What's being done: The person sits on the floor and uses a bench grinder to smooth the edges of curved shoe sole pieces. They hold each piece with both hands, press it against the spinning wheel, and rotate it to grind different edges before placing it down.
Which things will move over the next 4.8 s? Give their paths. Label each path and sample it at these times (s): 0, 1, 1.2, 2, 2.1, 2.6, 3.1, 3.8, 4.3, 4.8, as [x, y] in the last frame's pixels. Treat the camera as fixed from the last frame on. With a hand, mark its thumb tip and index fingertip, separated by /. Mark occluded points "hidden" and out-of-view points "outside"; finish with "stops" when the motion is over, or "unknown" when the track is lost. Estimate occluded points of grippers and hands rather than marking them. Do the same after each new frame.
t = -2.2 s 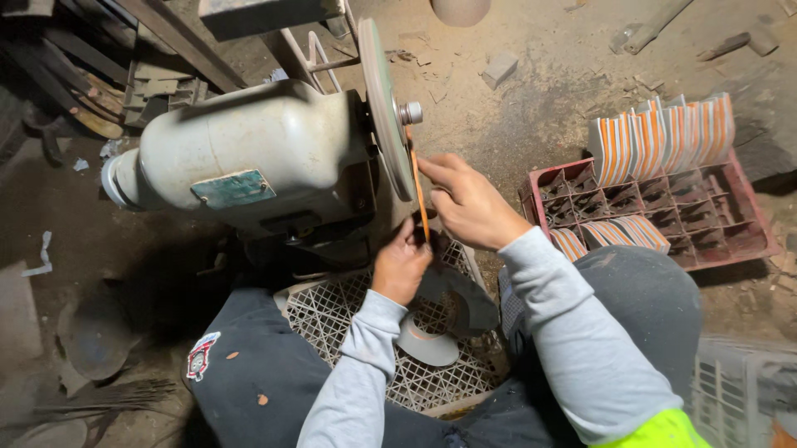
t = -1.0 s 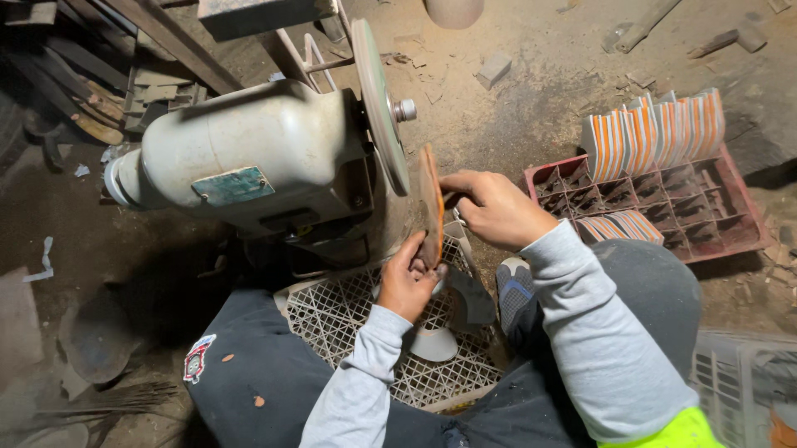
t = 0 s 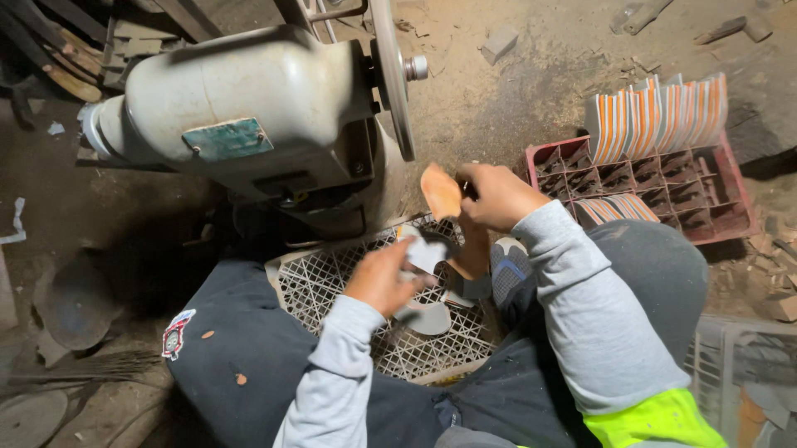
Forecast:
orange curved sole piece: [458, 214] [453, 253] [453, 253] [450, 255] [449, 255] [448, 204] [412, 153] [436, 204] [453, 249] [461, 261]
gray curved sole piece: [420, 316] [420, 316] [420, 316] [420, 316] [420, 316] [420, 316] [420, 316] [420, 316] [420, 316] [403, 295]
left hand: [429, 282]/[410, 241] [409, 288]/[381, 254] [401, 287]/[378, 260] [405, 277]/[371, 238] [404, 273]/[374, 236] [452, 279]/[429, 230] [430, 224]/[432, 179] [415, 254]/[417, 218] [402, 277]/[380, 249] [398, 289]/[376, 243]
right hand: [464, 203]/[460, 184] [604, 191]/[632, 158] [610, 244]/[655, 227] [447, 261]/[453, 234] [446, 261]/[450, 236] [438, 213]/[459, 190] [434, 159]/[416, 126] [470, 212]/[455, 199] [456, 250]/[444, 232] [439, 245]/[429, 223]

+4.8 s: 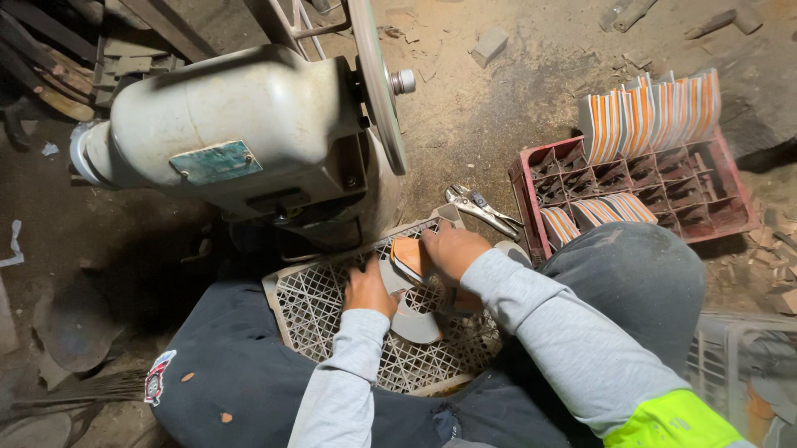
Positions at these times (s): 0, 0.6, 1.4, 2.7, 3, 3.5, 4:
gray curved sole piece: [401, 309] [415, 235] [405, 178] [403, 173] [429, 199] [406, 180] [403, 168]
left hand: [398, 297]/[373, 252] [383, 244]/[361, 244] [426, 238]/[425, 228] [426, 235]/[429, 219] [413, 249]/[397, 212] [421, 235]/[415, 208] [424, 226]/[418, 208]
right hand: [436, 253]/[425, 231] [431, 238]/[432, 223] [419, 156]/[401, 127] [422, 166]/[397, 132] [452, 179]/[432, 171] [436, 169]/[409, 147] [420, 149]/[396, 121]

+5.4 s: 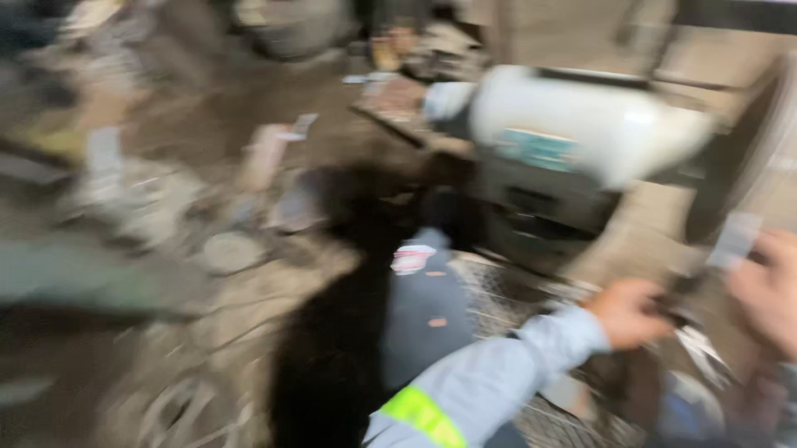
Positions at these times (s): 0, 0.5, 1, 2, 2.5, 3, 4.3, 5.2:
gray curved sole piece: [732, 243] [653, 225] [648, 272] [647, 232] [655, 265] [644, 258] [653, 227] [660, 275]
left hand: [688, 330]/[684, 306] [631, 284]/[629, 291] [606, 316]/[607, 289] [620, 302]/[622, 298] [614, 315]/[611, 286] [620, 316]/[627, 288] [633, 282]/[632, 285] [612, 323]/[599, 290]
right hand: [723, 264]/[727, 232] [692, 229]/[689, 180] [697, 287]/[672, 255] [678, 252]/[676, 192] [697, 268]/[682, 241] [693, 284]/[677, 236] [688, 228]/[689, 175] [706, 294]/[686, 271]

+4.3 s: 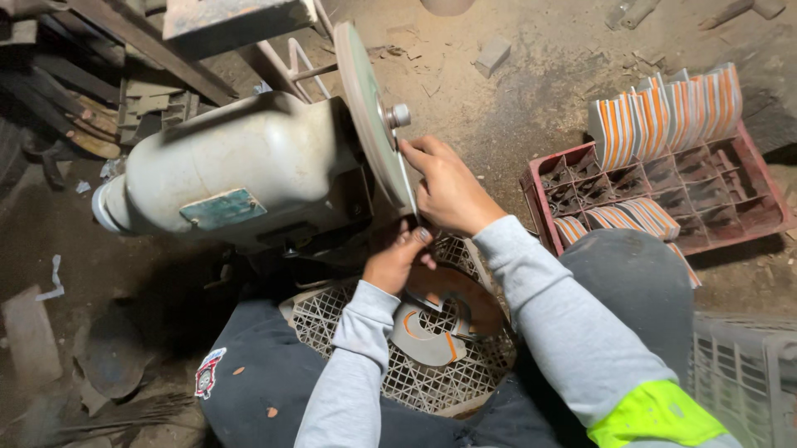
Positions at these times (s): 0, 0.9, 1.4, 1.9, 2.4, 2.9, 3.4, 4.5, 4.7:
gray curved sole piece: [407, 184] [441, 213] [403, 181] [424, 228] [454, 213] [445, 238] [407, 192] [414, 200] [427, 239]
left hand: [429, 231]/[432, 231] [440, 269]/[416, 250] [419, 220]/[421, 221] [436, 277]/[420, 266] [490, 304]/[459, 281] [469, 286]/[428, 224] [426, 234]/[426, 206] [447, 270]/[435, 221] [445, 282]/[413, 229]
right hand: [422, 175]/[395, 134] [470, 211]/[451, 200] [418, 168]/[390, 127] [453, 239]/[420, 205] [477, 251]/[472, 197] [454, 176]/[460, 183] [428, 179]/[402, 149] [435, 204]/[411, 185] [457, 224]/[434, 215]

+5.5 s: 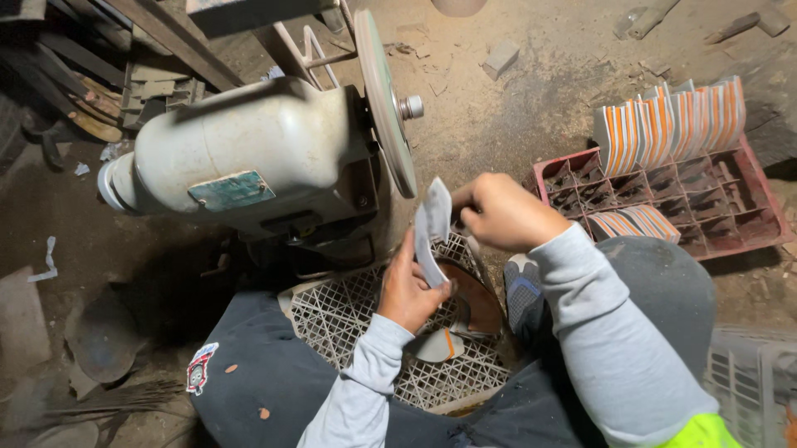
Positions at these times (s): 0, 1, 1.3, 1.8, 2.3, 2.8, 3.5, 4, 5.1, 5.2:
gray curved sole piece: [428, 233] [431, 231] [420, 191] [428, 227] [417, 185] [429, 221] [419, 190] [428, 219] [460, 217] [471, 210]
left hand: [453, 279]/[421, 221] [447, 274]/[411, 215] [447, 261]/[431, 212] [447, 269]/[411, 212] [440, 240]/[421, 205] [449, 272]/[403, 221] [442, 248]/[429, 210] [451, 275]/[404, 223] [433, 261]/[407, 226] [449, 261]/[413, 223]
right hand: [464, 212]/[441, 204] [461, 211]/[443, 204] [441, 186]/[421, 169] [459, 212]/[437, 199] [434, 173]/[412, 154] [477, 210]/[464, 206] [439, 182]/[417, 157] [470, 205]/[451, 198] [476, 218]/[474, 204] [478, 209]/[483, 193]

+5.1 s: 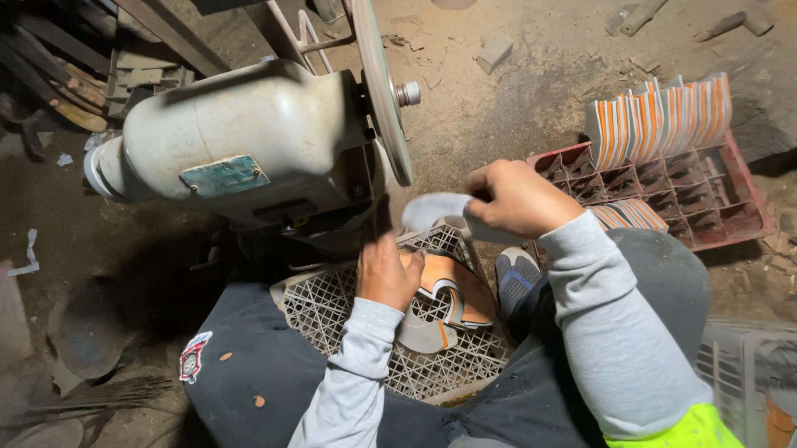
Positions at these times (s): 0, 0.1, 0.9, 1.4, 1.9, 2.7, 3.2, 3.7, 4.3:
gray curved sole piece: [455, 209] [467, 202] [415, 174] [439, 255] [438, 288] [439, 297] stops
gray curved sole piece: [417, 333] [417, 333] [417, 333] [417, 333] [417, 333] [398, 319] [378, 296] [424, 267] [437, 214]
left hand: [427, 253]/[401, 218] [443, 254]/[407, 215] [431, 259]/[441, 219] [425, 279]/[422, 242] [389, 265]/[364, 265] [405, 308]/[384, 262] [398, 302]/[377, 269] [390, 263]/[383, 260] [434, 276]/[419, 225]
right hand: [470, 210]/[468, 196] [473, 201]/[477, 186] [438, 180]/[414, 139] [473, 221]/[454, 177] [442, 269]/[434, 234] [445, 266]/[440, 248] [438, 288]/[433, 220] [418, 300]/[406, 274] [445, 224]/[459, 209]

